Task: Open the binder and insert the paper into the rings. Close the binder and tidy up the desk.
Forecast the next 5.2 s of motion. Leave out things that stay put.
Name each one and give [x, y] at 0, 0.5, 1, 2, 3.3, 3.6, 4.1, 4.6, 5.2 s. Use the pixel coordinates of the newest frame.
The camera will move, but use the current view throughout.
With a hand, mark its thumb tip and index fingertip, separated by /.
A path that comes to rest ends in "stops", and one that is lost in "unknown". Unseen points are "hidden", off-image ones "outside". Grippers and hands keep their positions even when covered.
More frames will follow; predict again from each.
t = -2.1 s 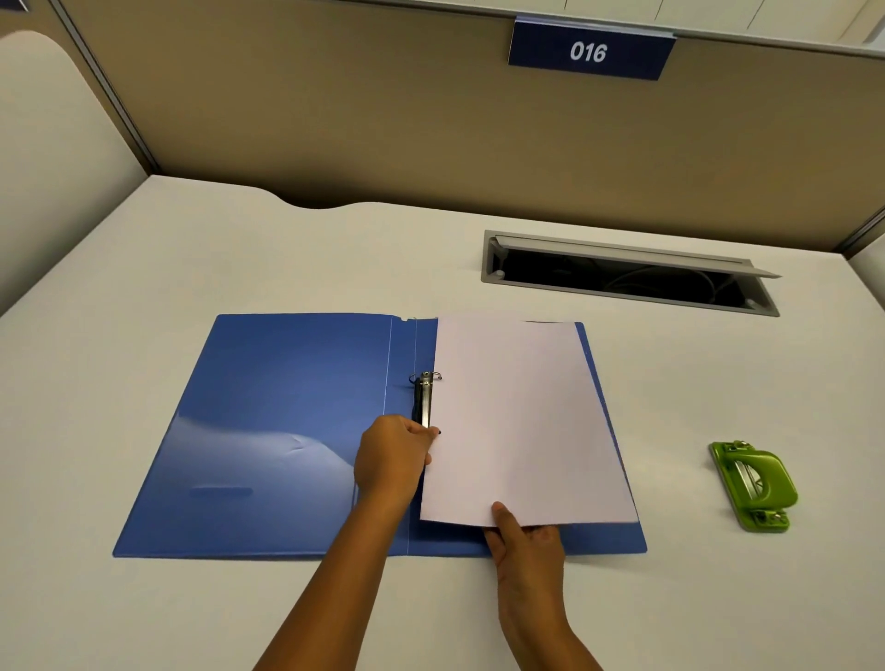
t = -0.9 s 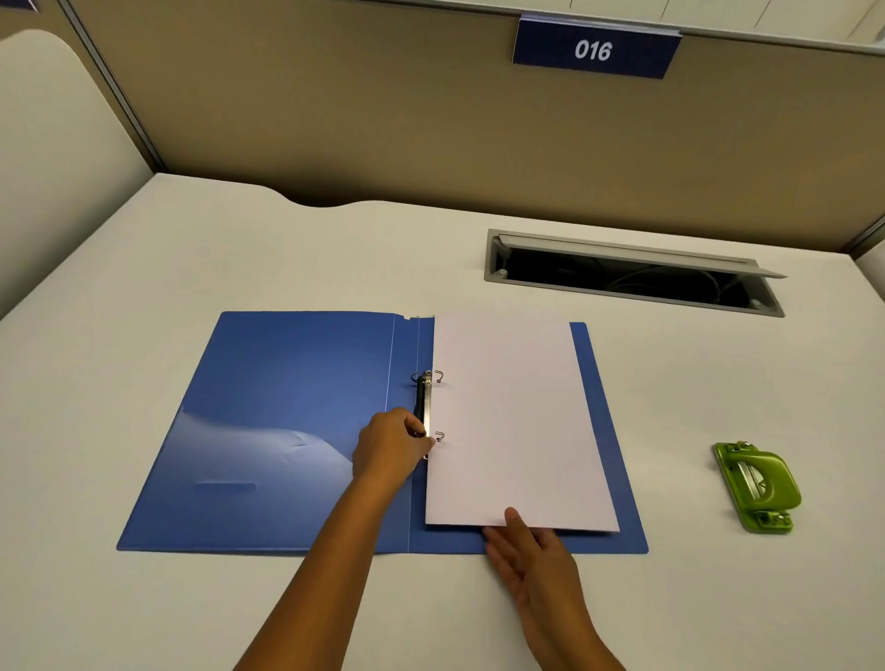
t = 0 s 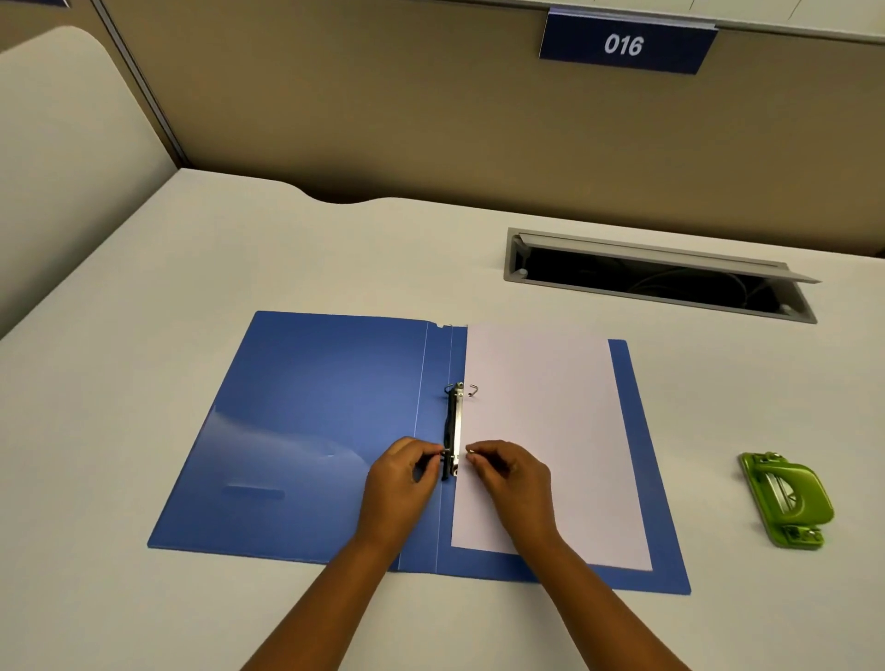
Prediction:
stack of white punched paper: [545, 443] [545, 443] [545, 443] [545, 443] [545, 443] [545, 443] [545, 443] [585, 490] [471, 419]
left hand: [437, 454]/[437, 444] [447, 464]/[446, 458] [454, 461]/[447, 461] [463, 461]/[457, 464] [454, 433]/[461, 390] [451, 424]/[457, 396] [506, 595]/[486, 517] [506, 596]/[493, 529] [413, 388]/[423, 395]
right hand: [472, 454]/[467, 447] [480, 467]/[476, 464] [483, 472]/[479, 460] [486, 471]/[480, 459] [492, 431]/[491, 389] [501, 430]/[508, 386] [561, 564]/[646, 540] [549, 569]/[588, 552] [425, 541]/[458, 458]

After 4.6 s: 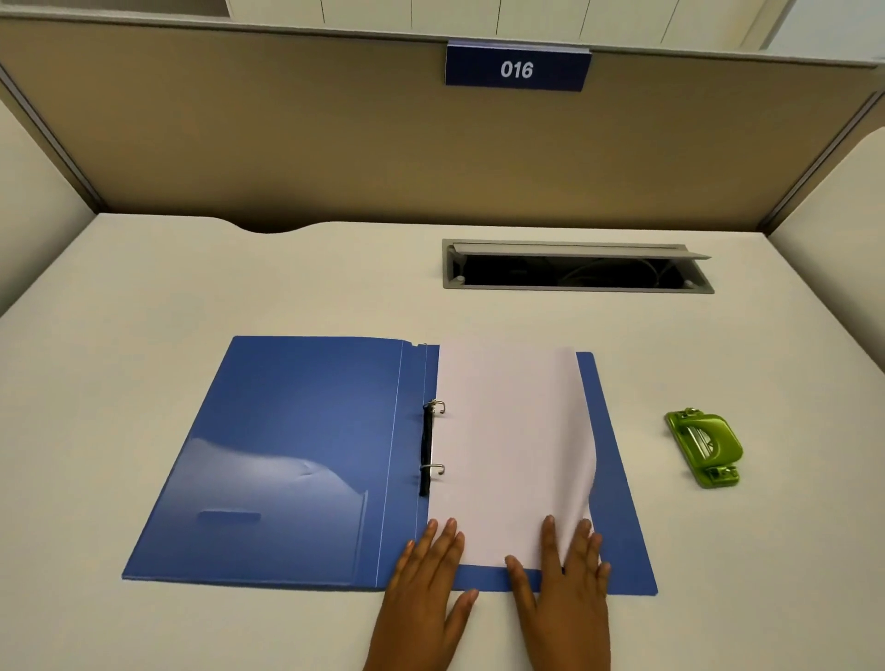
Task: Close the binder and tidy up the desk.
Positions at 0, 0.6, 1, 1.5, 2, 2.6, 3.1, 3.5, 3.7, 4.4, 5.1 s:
stack of white punched paper: [512, 454] [418, 409] [434, 428] [467, 449] [436, 456] [432, 453] [429, 454] [457, 450] [444, 454] [434, 445] [352, 446]
left hand: [478, 579]/[461, 521] [364, 398]/[375, 403] [405, 408]/[404, 420] [367, 412]/[356, 434] [250, 434]/[242, 435] [517, 420]/[504, 424] [487, 416]/[490, 430] [348, 413]/[346, 427] [296, 423]/[291, 436] [373, 413]/[385, 416] [292, 443]/[279, 465]
right hand: [513, 546]/[548, 525] [390, 536]/[412, 454] [521, 438]/[513, 411] [598, 413]/[552, 445] [582, 434]/[575, 445] [515, 438]/[545, 456] [490, 445]/[530, 458] [562, 433]/[569, 453] [578, 441]/[591, 464] [582, 406]/[541, 403] [346, 462]/[337, 443]

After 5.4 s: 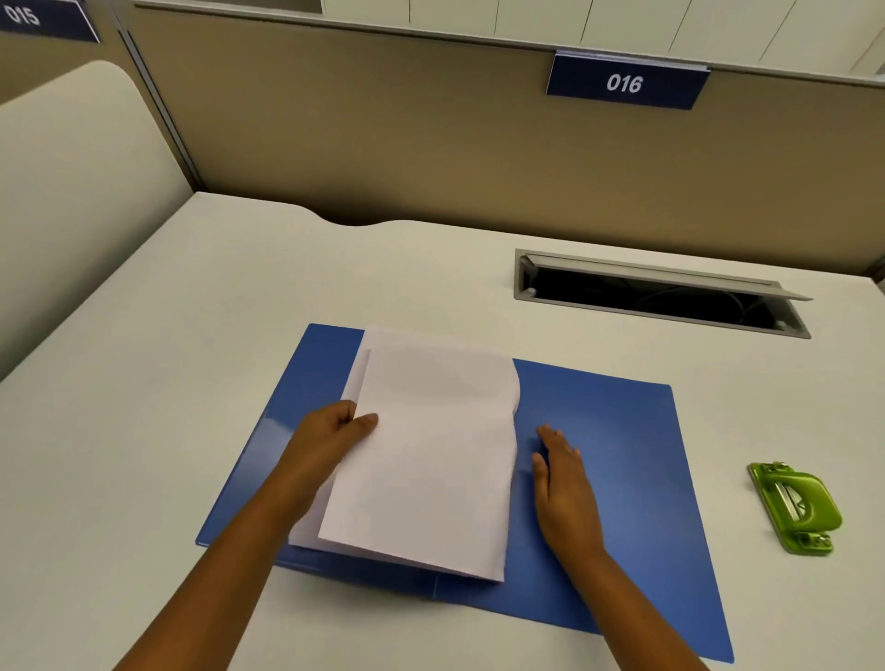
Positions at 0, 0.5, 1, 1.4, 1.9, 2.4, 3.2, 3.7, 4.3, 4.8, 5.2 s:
stack of white punched paper: [425, 455] [409, 448] [413, 453] [413, 453] [429, 453] [499, 468] [496, 461] [520, 448] [583, 466] [588, 482] [587, 482]
left hand: [373, 411]/[363, 433] [330, 431]/[309, 450] [293, 464]/[294, 473] [296, 471]/[313, 494] [321, 460]/[324, 468] [354, 438]/[327, 461] [405, 407]/[423, 406] [380, 403]/[403, 403] [587, 430]/[601, 447] [599, 505]/[613, 499] [530, 513]/[529, 450]
right hand: [537, 457]/[544, 426] [541, 458]/[549, 429] [326, 550]/[345, 474] [304, 547]/[341, 555] [521, 470]/[515, 485] [670, 579]/[675, 590] [414, 486]/[456, 438] [648, 519]/[675, 540] [676, 482]/[634, 484] [660, 481]/[650, 484] [708, 471]/[685, 471]

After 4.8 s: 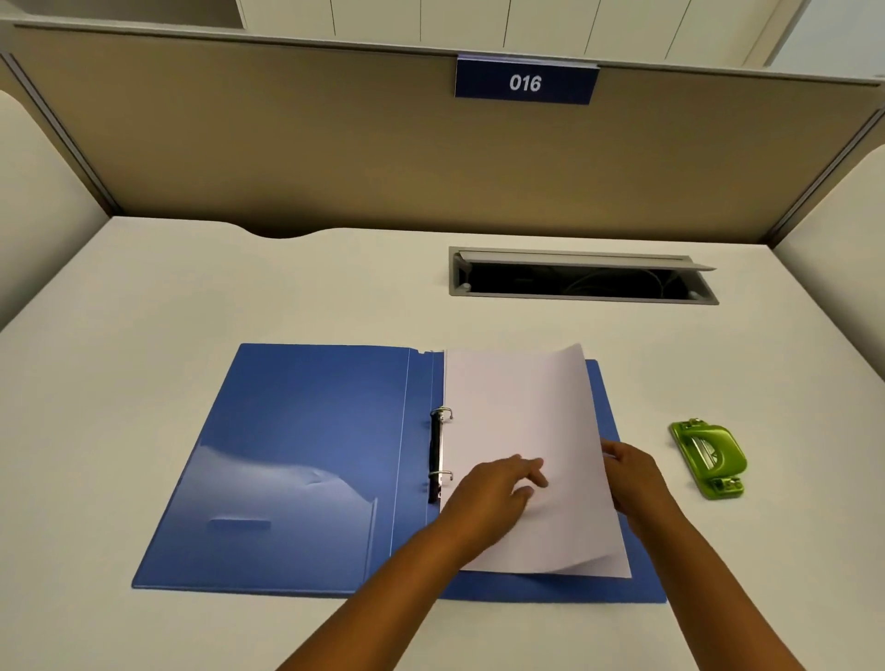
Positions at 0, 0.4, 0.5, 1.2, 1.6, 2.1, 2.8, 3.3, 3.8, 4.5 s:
left hand: [531, 480]/[545, 473] [472, 498]/[465, 438] [472, 497]/[453, 432] [433, 485]/[418, 443] [445, 495]/[424, 476] [438, 482]/[426, 469] [433, 470]/[415, 467] [449, 462]/[432, 462] [474, 529]/[457, 498] [442, 491]/[419, 460]
right hand: [587, 451]/[581, 454] [627, 435]/[611, 438] [598, 440]/[610, 424] [542, 471]/[557, 435] [541, 472]/[556, 438] [536, 461]/[552, 432] [444, 414]/[424, 427] [451, 409]/[435, 415] [464, 426]/[452, 421] [480, 423]/[479, 417]

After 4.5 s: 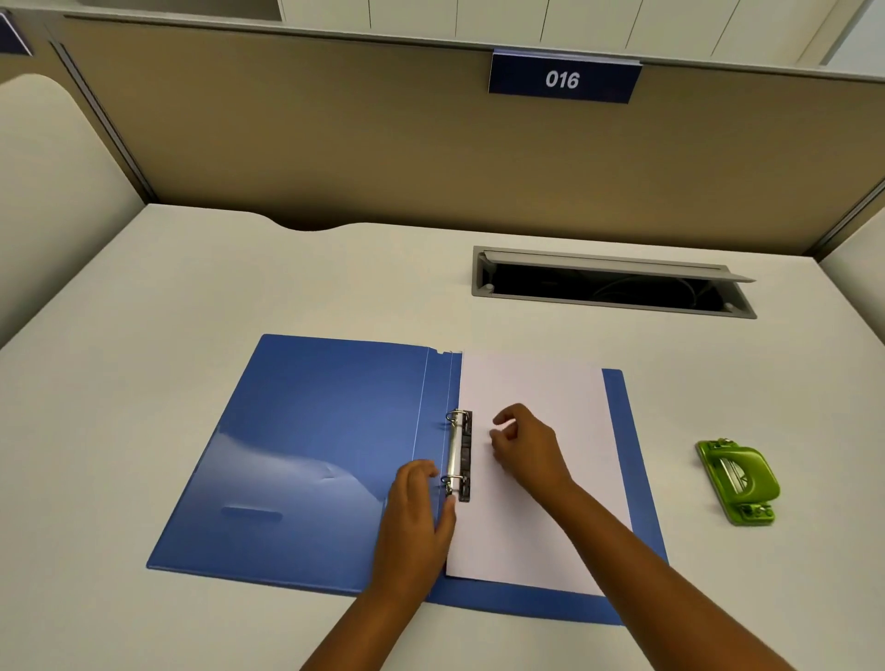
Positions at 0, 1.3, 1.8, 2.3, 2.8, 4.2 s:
blue ring binder: [423, 473] [431, 474] [453, 479] [502, 491] [572, 483] [552, 477]
left hand: [454, 496]/[433, 462] [239, 474]/[170, 507] unknown
right hand: [496, 429]/[496, 422] [565, 496]/[580, 464] [562, 500]/[579, 462] [712, 447]/[631, 419] [656, 486]/[670, 459] [616, 513]/[632, 474]

